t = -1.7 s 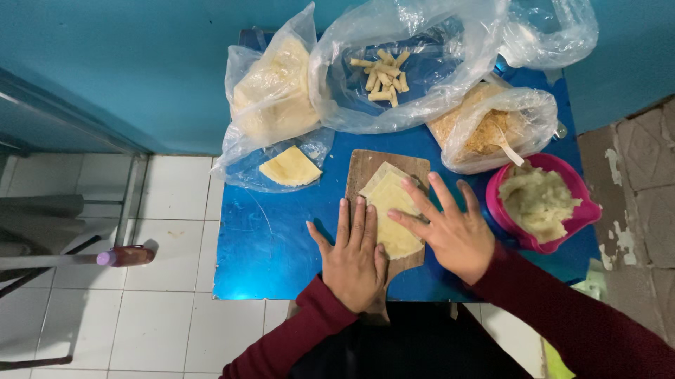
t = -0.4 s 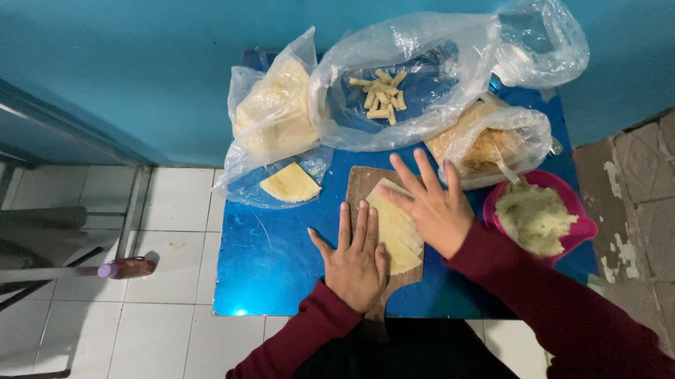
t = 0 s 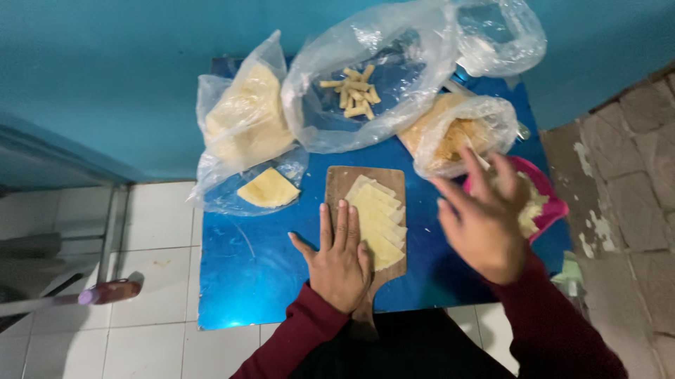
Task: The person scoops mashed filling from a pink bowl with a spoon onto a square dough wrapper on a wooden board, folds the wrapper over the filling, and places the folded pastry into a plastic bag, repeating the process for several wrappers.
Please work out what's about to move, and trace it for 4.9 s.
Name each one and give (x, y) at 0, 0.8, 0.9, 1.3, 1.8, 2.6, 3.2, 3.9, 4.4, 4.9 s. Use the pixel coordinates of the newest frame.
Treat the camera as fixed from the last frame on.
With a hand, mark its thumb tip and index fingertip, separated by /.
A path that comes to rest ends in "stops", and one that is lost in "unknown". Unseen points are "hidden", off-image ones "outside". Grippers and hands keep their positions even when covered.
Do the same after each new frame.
right hand: (443, 209)/(437, 182) (482, 230)/(492, 223) (465, 238)/(474, 223) (402, 208)/(370, 191) (403, 208)/(369, 189) (415, 247)/(377, 227) (408, 227)/(368, 216) (438, 253)/(397, 261) (425, 208)/(387, 192) (417, 213)/(372, 205)

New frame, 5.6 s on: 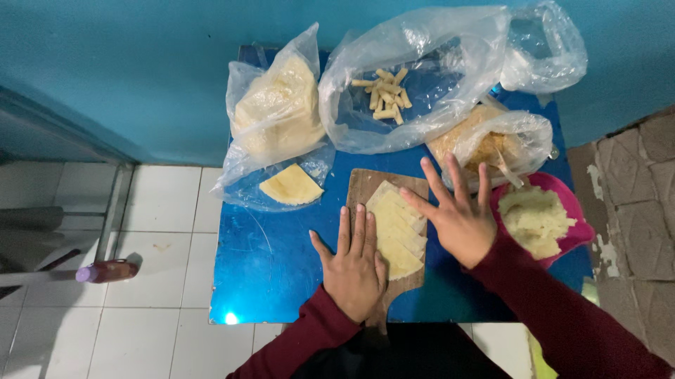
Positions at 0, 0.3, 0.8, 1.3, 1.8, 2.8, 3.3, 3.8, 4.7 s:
small white plastic spoon: (508, 174) (508, 174) (508, 174) (508, 174) (508, 147) (509, 175) (427, 251) (413, 273) (494, 167)
left hand: (376, 255)/(366, 214) (376, 251)/(366, 212) (376, 246)/(366, 207) (373, 246)/(364, 206) (371, 242)/(363, 204) (363, 251)/(357, 233) (375, 264)/(362, 260) (380, 265)/(371, 264) (389, 265)/(392, 242)
right hand: (441, 206)/(402, 187) (433, 200)/(410, 183) (426, 193)/(395, 176) (497, 178)/(518, 150) (513, 135)/(507, 129) (550, 168)/(528, 169) (460, 249)/(442, 245) (438, 297)/(426, 287) (418, 264)/(429, 259)

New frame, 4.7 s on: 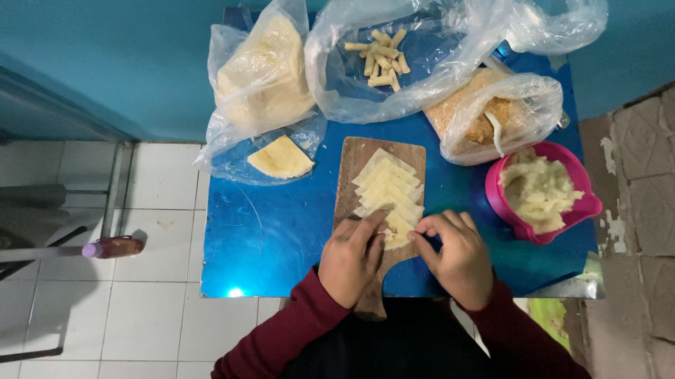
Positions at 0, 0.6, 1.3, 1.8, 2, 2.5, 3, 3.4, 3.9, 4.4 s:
thin pale yellow dough wrapper: (394, 231) (391, 233) (387, 239) (387, 231) (385, 223) (382, 225) (387, 215) (384, 222) (385, 215) (384, 214)
left hand: (381, 236)/(384, 212) (381, 238)/(386, 223) (371, 248)/(381, 230) (379, 237)/(374, 226) (377, 227)/(373, 218) (377, 234)/(380, 222) (374, 220)/(378, 209) (379, 231)/(381, 218) (368, 222)/(376, 212) (378, 222)/(374, 212)
right hand: (412, 235)/(423, 230) (413, 235)/(416, 222) (406, 249)/(399, 236) (397, 235)/(401, 230) (396, 225)/(406, 221) (392, 232)/(390, 224) (396, 218)/(398, 212) (393, 229)/(391, 221) (394, 216)/(397, 212) (392, 217)/(394, 213)

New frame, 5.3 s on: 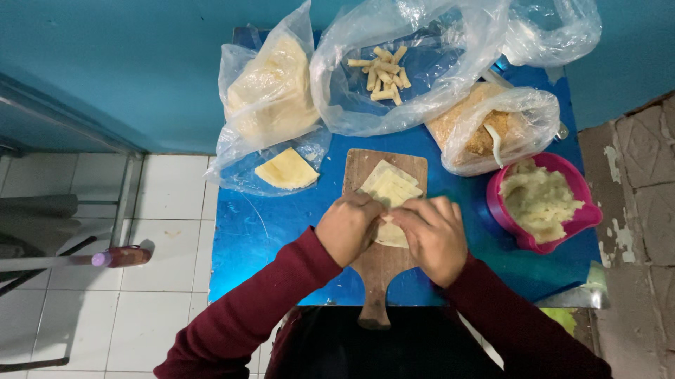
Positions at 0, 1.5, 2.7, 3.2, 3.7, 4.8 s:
small white plastic spoon: (496, 142) (496, 142) (464, 193) (416, 233) (520, 141) (507, 149)
thin pale yellow dough wrapper: (385, 216) (379, 67) (366, 60) stops
thin pale yellow dough wrapper: (391, 235) (391, 235) (391, 235) (391, 235) (391, 235) (406, 231)
left hand: (377, 222)/(381, 214) (386, 114)/(379, 78) (381, 228)/(368, 216) (379, 232)/(370, 224) (379, 230)/(376, 218) (382, 240)/(390, 209)
right hand: (398, 224)/(390, 214) (477, 167)/(481, 143) (504, 186)/(492, 187) (434, 258)/(426, 247) (519, 148)/(520, 145) (415, 238)/(419, 230)

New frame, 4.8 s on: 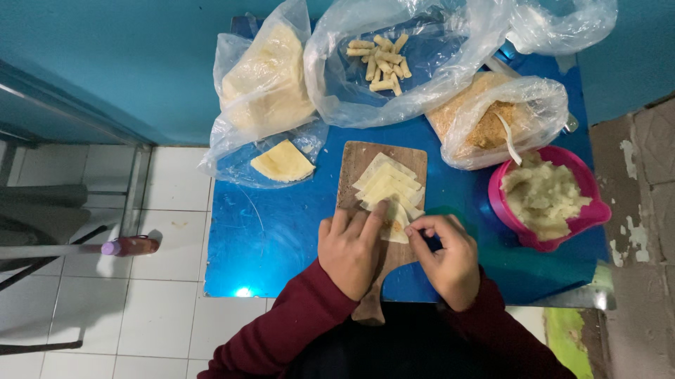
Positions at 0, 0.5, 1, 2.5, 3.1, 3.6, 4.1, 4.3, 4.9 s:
left hand: (376, 234)/(385, 201) (383, 240)/(395, 209) (375, 237)/(385, 215) (370, 243)/(384, 216) (369, 227)/(381, 213) (356, 227)/(367, 219) (369, 236)/(378, 226) (369, 243)/(378, 231) (379, 237)/(387, 227)
right hand: (411, 231)/(415, 224) (409, 233)/(414, 214) (407, 232)/(413, 212) (403, 249)/(393, 199) (404, 228)/(403, 182) (406, 218)/(409, 179) stops

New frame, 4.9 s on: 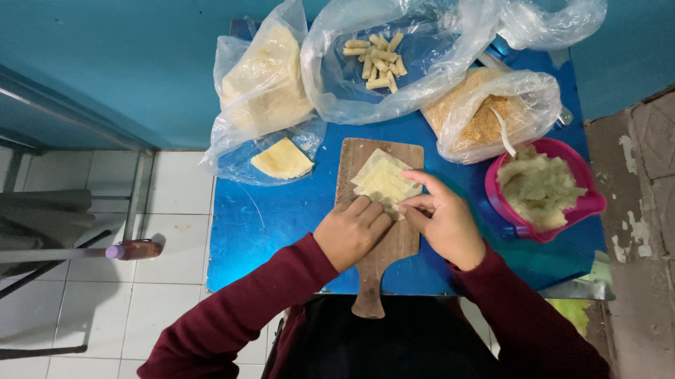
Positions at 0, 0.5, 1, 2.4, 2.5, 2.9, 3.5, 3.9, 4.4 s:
left hand: (379, 231)/(386, 220) (389, 221)/(387, 209) (382, 216)/(389, 210) (387, 217)/(390, 209) (388, 218)/(390, 208) (393, 207)/(391, 205) (395, 204)/(386, 206) (394, 203)/(392, 203) (395, 203)/(394, 202)
right hand: (402, 210)/(404, 176) (400, 217)/(396, 177) (398, 216)/(396, 179) (404, 221)/(410, 211) (404, 224)/(410, 211) (404, 222)/(409, 214) (412, 229)/(411, 214) (414, 235)/(400, 218) (404, 216)/(410, 205)

